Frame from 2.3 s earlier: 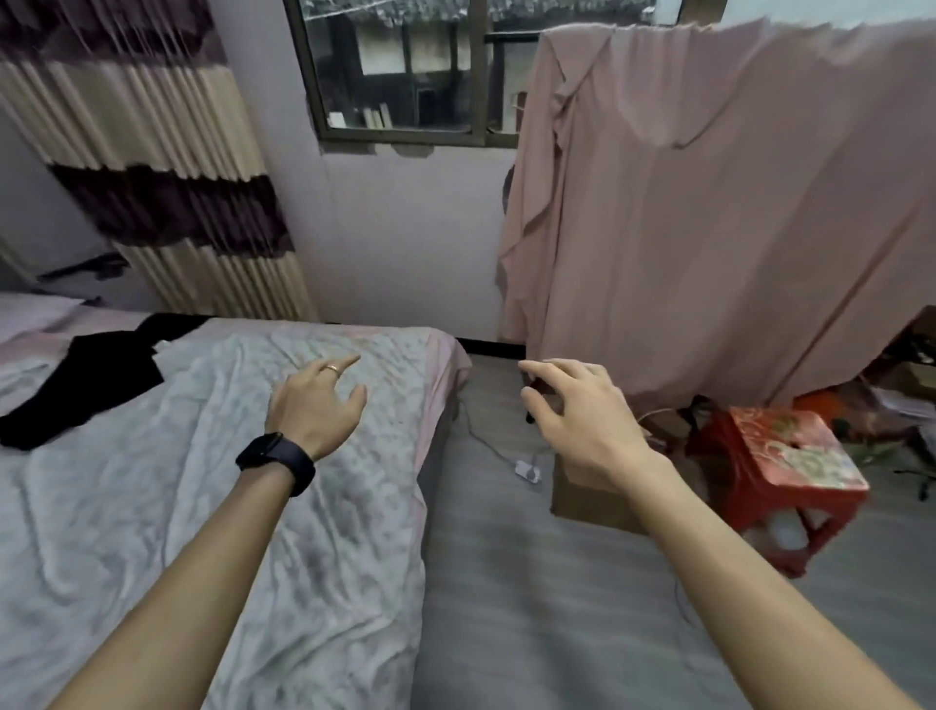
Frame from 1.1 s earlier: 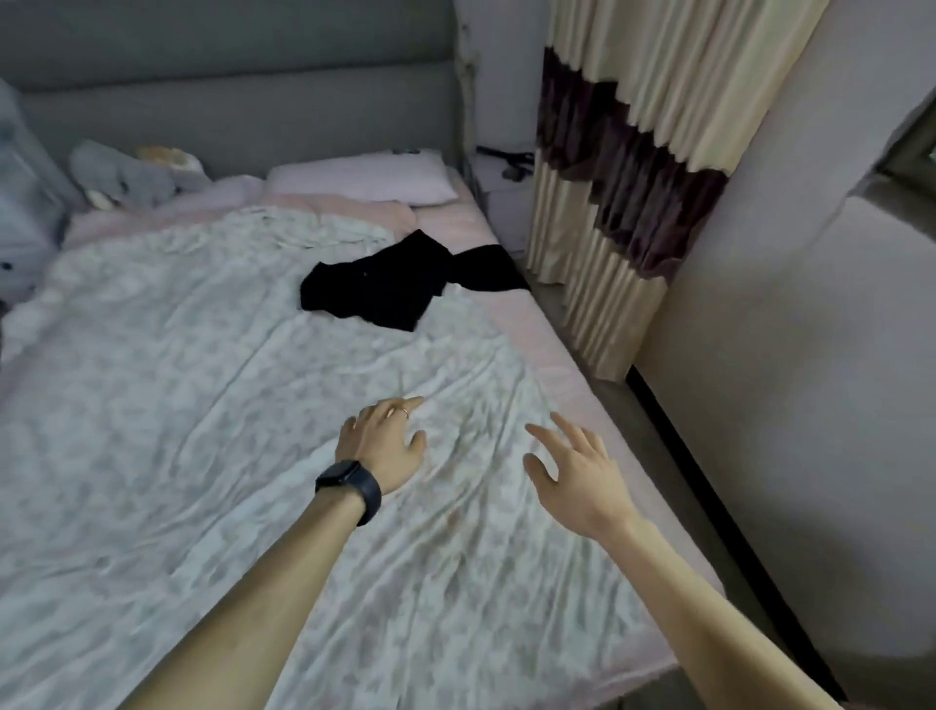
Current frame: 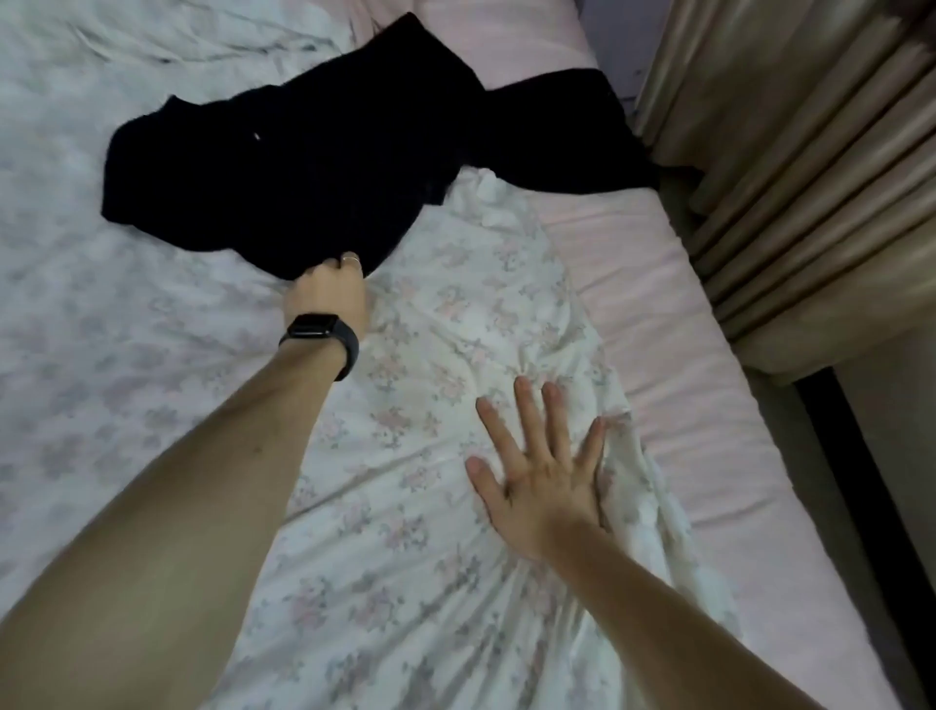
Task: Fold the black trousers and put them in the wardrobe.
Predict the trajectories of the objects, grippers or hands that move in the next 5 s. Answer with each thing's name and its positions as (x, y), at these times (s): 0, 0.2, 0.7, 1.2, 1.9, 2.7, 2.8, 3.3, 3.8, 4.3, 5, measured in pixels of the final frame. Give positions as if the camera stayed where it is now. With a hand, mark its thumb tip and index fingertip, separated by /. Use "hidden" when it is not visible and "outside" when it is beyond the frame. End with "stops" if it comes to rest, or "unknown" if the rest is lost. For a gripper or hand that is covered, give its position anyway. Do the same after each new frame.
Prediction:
black trousers: (344, 154) (355, 169) (402, 393) hidden hidden hidden hidden hidden hidden hidden hidden
left hand: (340, 283)/(339, 258) (357, 310)/(347, 284) outside unknown
right hand: (475, 455)/(491, 394) (482, 463)/(497, 404) outside/(493, 624) unknown

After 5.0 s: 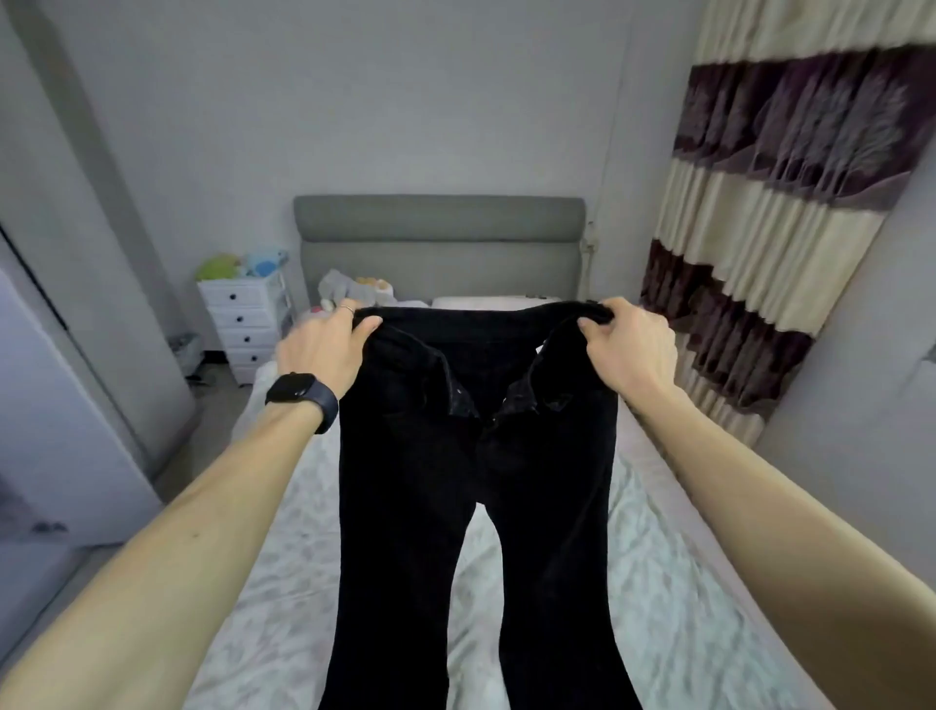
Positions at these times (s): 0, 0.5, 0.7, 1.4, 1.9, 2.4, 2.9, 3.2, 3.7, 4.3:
black trousers: (480, 486) (480, 442) (472, 428) (451, 490) (474, 509) (496, 527) (499, 546) (503, 560) (505, 554) (497, 545)
left hand: (375, 312)/(355, 308) (395, 339)/(382, 350) (393, 322)/(381, 331) (436, 477)/(432, 467) (498, 592)/(487, 612) (510, 635)/(500, 644) outside outside outside (634, 702)/(600, 707)
right hand: (583, 318)/(596, 313) (532, 339)/(535, 338) (517, 323)/(518, 323) (489, 483)/(505, 471) (570, 589)/(575, 595) (607, 661)/(612, 674) outside outside (624, 682)/(630, 675) (574, 583)/(581, 578)

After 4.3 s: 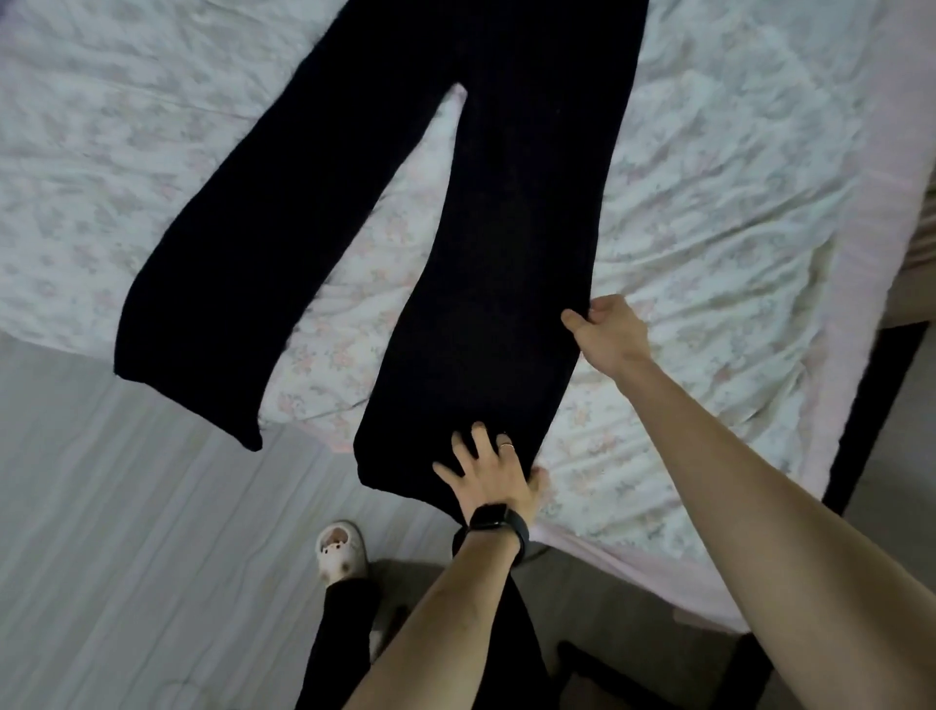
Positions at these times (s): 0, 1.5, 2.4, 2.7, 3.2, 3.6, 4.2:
black trousers: (483, 183) (266, 152) (288, 150) (364, 96) (406, 67) outside (421, 13)
left hand: (539, 470)/(501, 443) (120, 338)/(129, 339) (182, 223)/(188, 204) (316, 127)/(322, 95) (410, 97)/(415, 75) (398, 26)/(399, 18) outside
right hand: (568, 308)/(590, 306) (220, 150)/(234, 161) (256, 173)/(302, 166) (389, 75)/(420, 110) (537, 11)/(537, 36) outside outside

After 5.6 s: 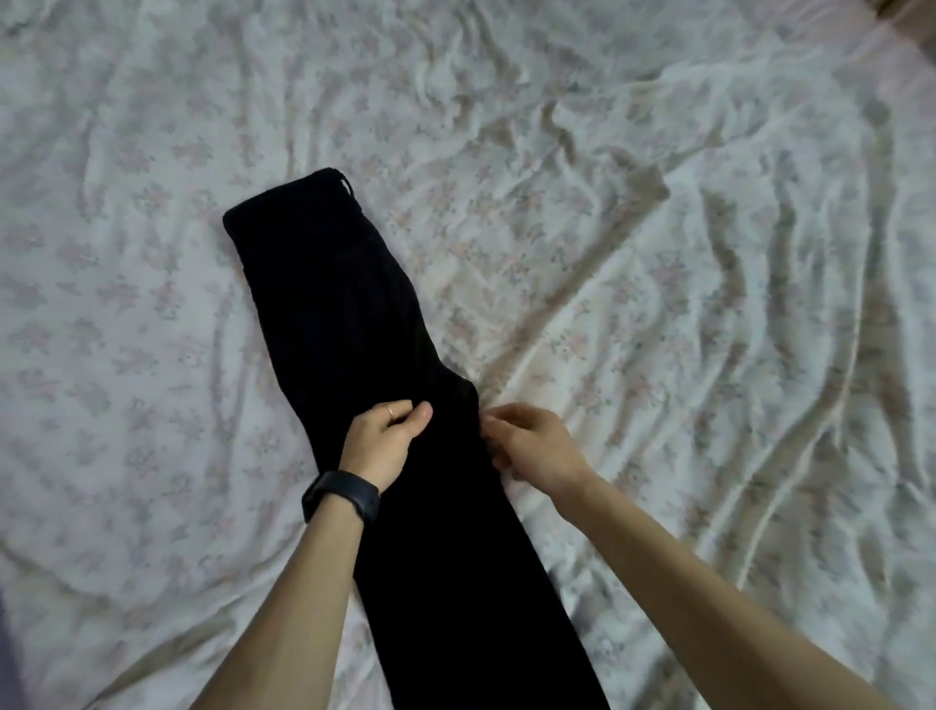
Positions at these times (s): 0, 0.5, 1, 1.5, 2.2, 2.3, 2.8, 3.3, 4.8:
black trousers: (417, 461) (417, 469) (439, 465) (440, 485) (451, 527) (455, 543) (481, 637) outside hidden
left hand: (430, 402)/(416, 402) (427, 404)/(417, 397) (442, 417)/(412, 374) (370, 536)/(348, 496) outside outside outside outside unknown
right hand: (486, 420)/(479, 428) (457, 381)/(463, 413) (516, 348)/(520, 357) (489, 434)/(497, 384) outside outside outside outside unknown

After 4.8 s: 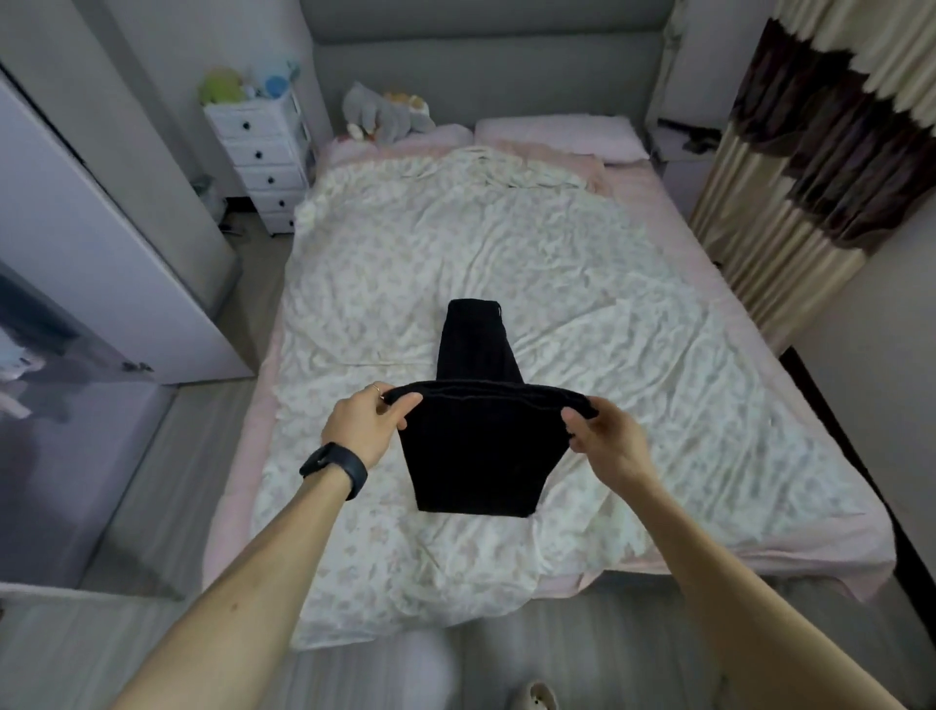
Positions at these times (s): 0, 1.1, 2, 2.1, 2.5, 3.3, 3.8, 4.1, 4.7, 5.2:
black trousers: (480, 425) (481, 372) (479, 379) (479, 379) (479, 379) (477, 377) (479, 382) (490, 433) (487, 424) (486, 416)
left hand: (413, 387)/(404, 402) (436, 298)/(432, 306) (468, 324)/(466, 306) (466, 328)/(468, 311) (471, 386)/(472, 371) (437, 449)/(433, 460) (436, 439)/(425, 441) (443, 496)/(432, 482) (447, 444)/(447, 443) (444, 371)/(431, 393)
right hand: (566, 408)/(568, 408) (517, 304)/(522, 305) (480, 317)/(485, 303) (474, 330)/(475, 313) (478, 385)/(481, 362) (511, 446)/(513, 459) (532, 438)/(533, 452) (553, 499)/(561, 512) (547, 434)/(543, 438) (517, 368)/(529, 377)

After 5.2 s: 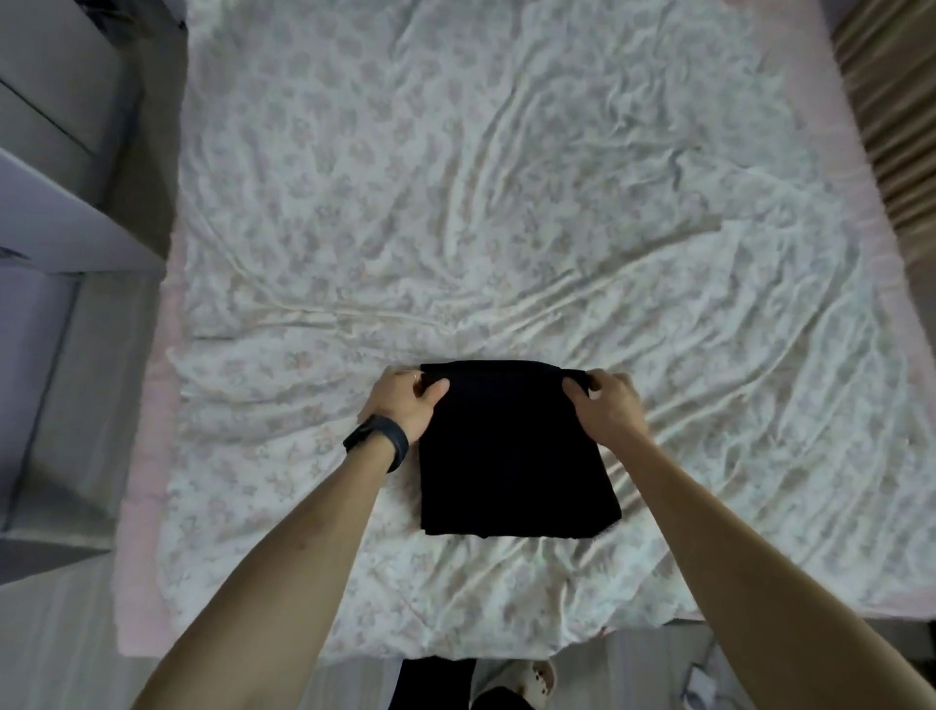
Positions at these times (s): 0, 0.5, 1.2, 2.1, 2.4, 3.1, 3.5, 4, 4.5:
black trousers: (509, 451) (506, 435) (506, 438) (507, 431) (530, 436) (568, 424) (566, 424) (574, 420) (785, 269)
left hand: (445, 375)/(423, 406) (441, 351)/(429, 374) (496, 409)/(491, 372) (521, 376)/(516, 352) (514, 387)/(506, 374) (524, 394)/(510, 376) (509, 408)/(506, 384) (513, 407)/(522, 363) (655, 262)/(665, 157)
right hand: (567, 376)/(581, 380) (554, 349)/(563, 356) (513, 403)/(523, 367) (542, 485)/(547, 501) (597, 465)/(608, 475) (619, 467)/(647, 434) (615, 478)/(647, 428) (632, 486)/(663, 419) (883, 373)/outside

